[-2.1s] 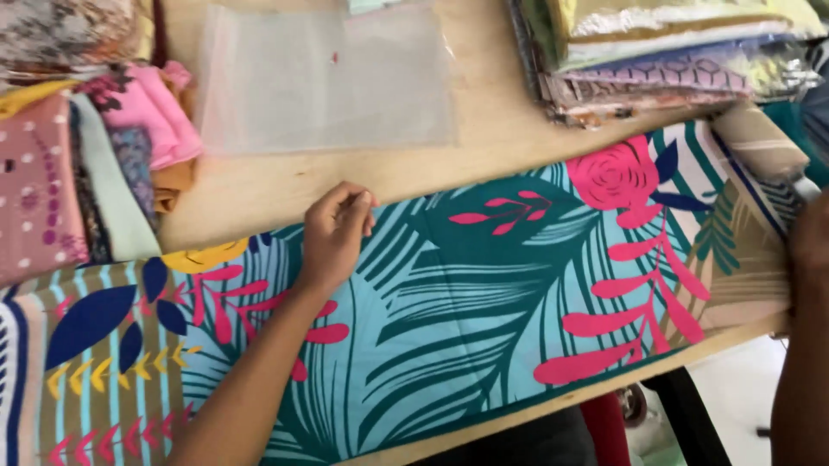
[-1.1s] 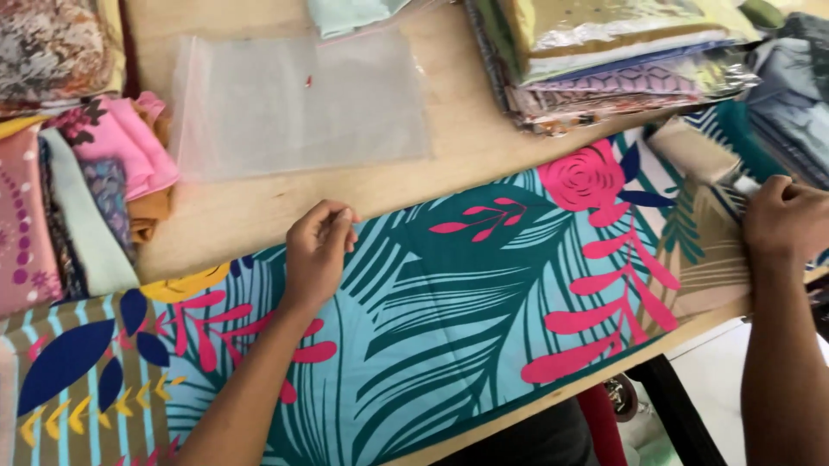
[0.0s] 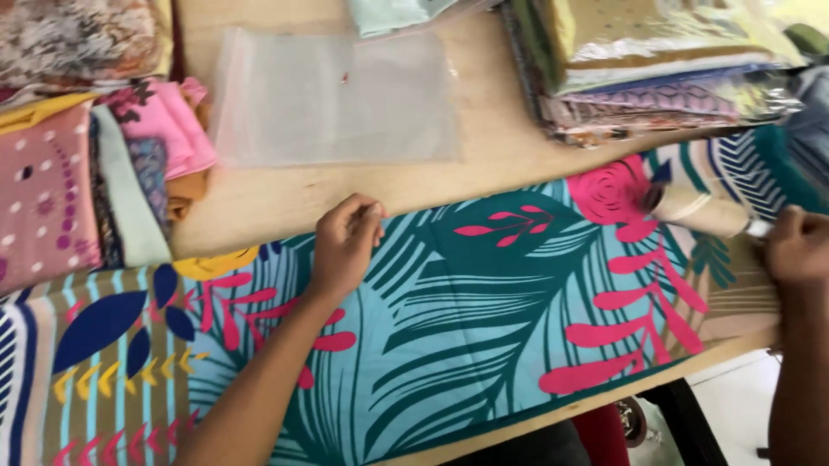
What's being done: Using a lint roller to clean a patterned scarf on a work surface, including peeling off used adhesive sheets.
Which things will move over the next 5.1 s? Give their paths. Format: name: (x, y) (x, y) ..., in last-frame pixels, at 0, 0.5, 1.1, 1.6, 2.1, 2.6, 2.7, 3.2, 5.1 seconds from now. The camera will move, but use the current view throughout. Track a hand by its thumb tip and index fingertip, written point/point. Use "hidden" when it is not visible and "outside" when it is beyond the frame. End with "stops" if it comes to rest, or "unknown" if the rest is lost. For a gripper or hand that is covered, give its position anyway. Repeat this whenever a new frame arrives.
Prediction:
lint roller: (710, 214) (733, 178) (713, 186) (747, 169) (746, 172) (744, 175) (773, 166) (722, 193) hidden
right hand: (797, 207)/(788, 242) (807, 231)/(813, 205) (807, 198)/(801, 243) (824, 201)/(797, 240) unknown

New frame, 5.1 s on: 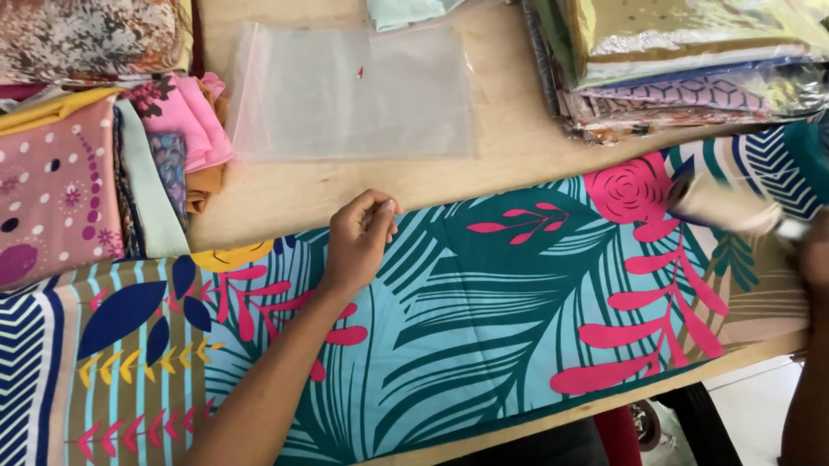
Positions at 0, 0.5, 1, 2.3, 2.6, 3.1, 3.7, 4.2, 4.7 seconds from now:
lint roller: hidden hidden (805, 164) (552, 200) (546, 214) (509, 233) (540, 386) (515, 302) (535, 385)
left hand: (389, 202)/(404, 213) (391, 202)/(403, 214) (395, 202)/(401, 210) (424, 220)/(423, 231) (428, 219)/(427, 228) (433, 236)/(431, 239) (446, 244)/(422, 237) stops

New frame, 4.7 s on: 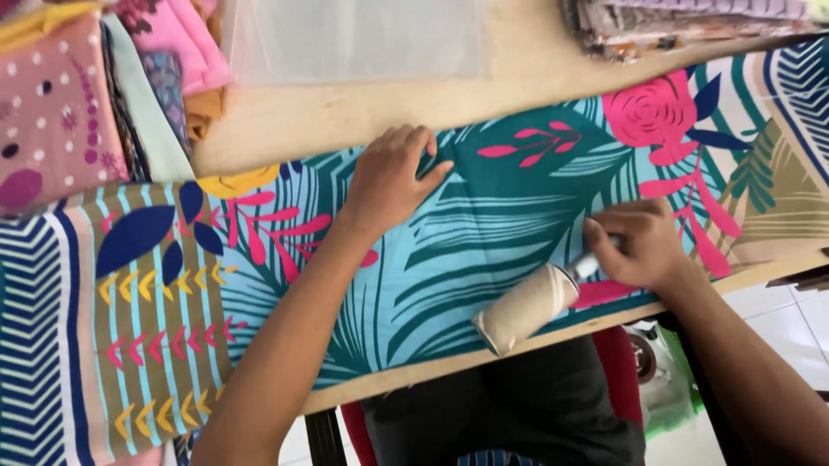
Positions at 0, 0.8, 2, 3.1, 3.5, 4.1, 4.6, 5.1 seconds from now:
lint roller: (536, 303) (561, 283) (550, 242) (547, 239) (545, 239) (561, 302) (543, 280) (553, 308)
right hand: (588, 222)/(600, 250) (629, 213)/(635, 254) (622, 204)/(644, 241) (625, 205)/(632, 242) (625, 205)/(637, 247) (628, 219)/(645, 260) (605, 227)/(620, 254) (619, 238)/(638, 279)

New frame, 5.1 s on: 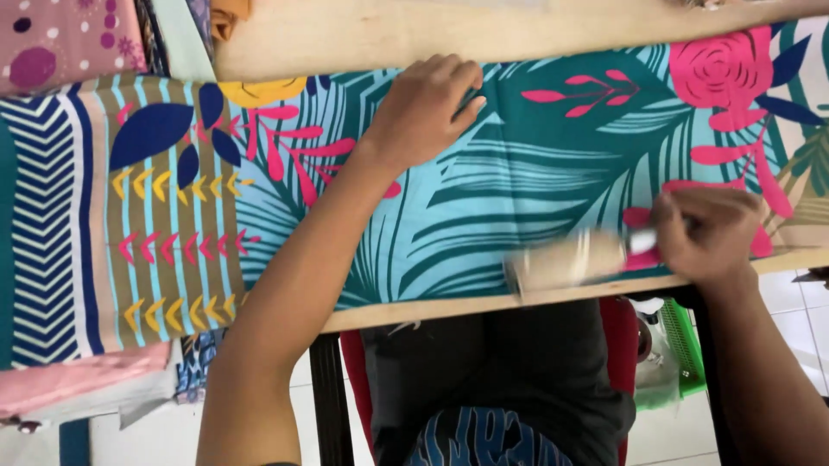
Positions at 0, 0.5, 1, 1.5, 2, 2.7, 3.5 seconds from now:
lint roller: (578, 259) (578, 267) (620, 276) outside outside outside outside
left hand: (482, 98)/(475, 90) (498, 127)/(495, 118) (553, 219)/(518, 230) (554, 256)/(513, 232) (549, 256)/(506, 232) (551, 221)/(514, 219) (408, 105)/(394, 59)
right hand: (665, 193)/(673, 241) (667, 219)/(678, 261) (659, 339)/(668, 330) outside outside outside (683, 56)/(655, 26)

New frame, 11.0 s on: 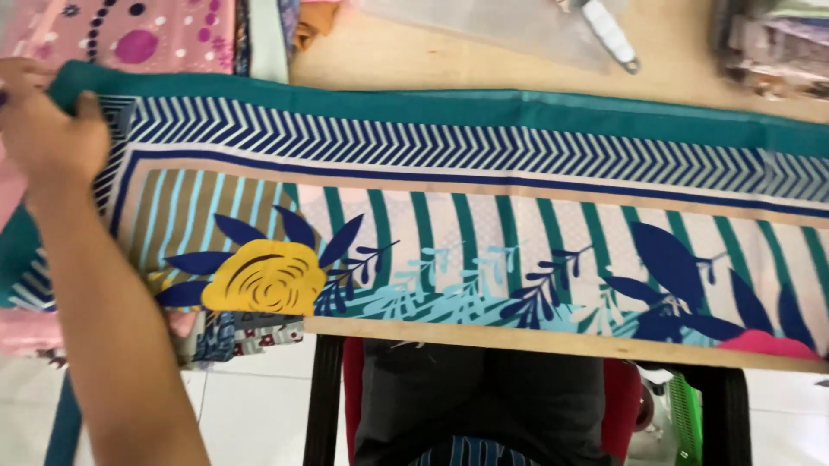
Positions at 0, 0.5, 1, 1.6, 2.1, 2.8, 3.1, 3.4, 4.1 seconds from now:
lint roller: (591, 13) (591, 13) (591, 13) (573, 53) (553, 154) (566, 190) (563, 162) (569, 84) (572, 75)
left hand: (80, 94)/(42, 71) (58, 77)/(50, 86) (462, 211)/(437, 226) (639, 349)/(613, 341) (639, 347)/(621, 344) (646, 358)/(637, 350) (645, 361)/(642, 348) stops

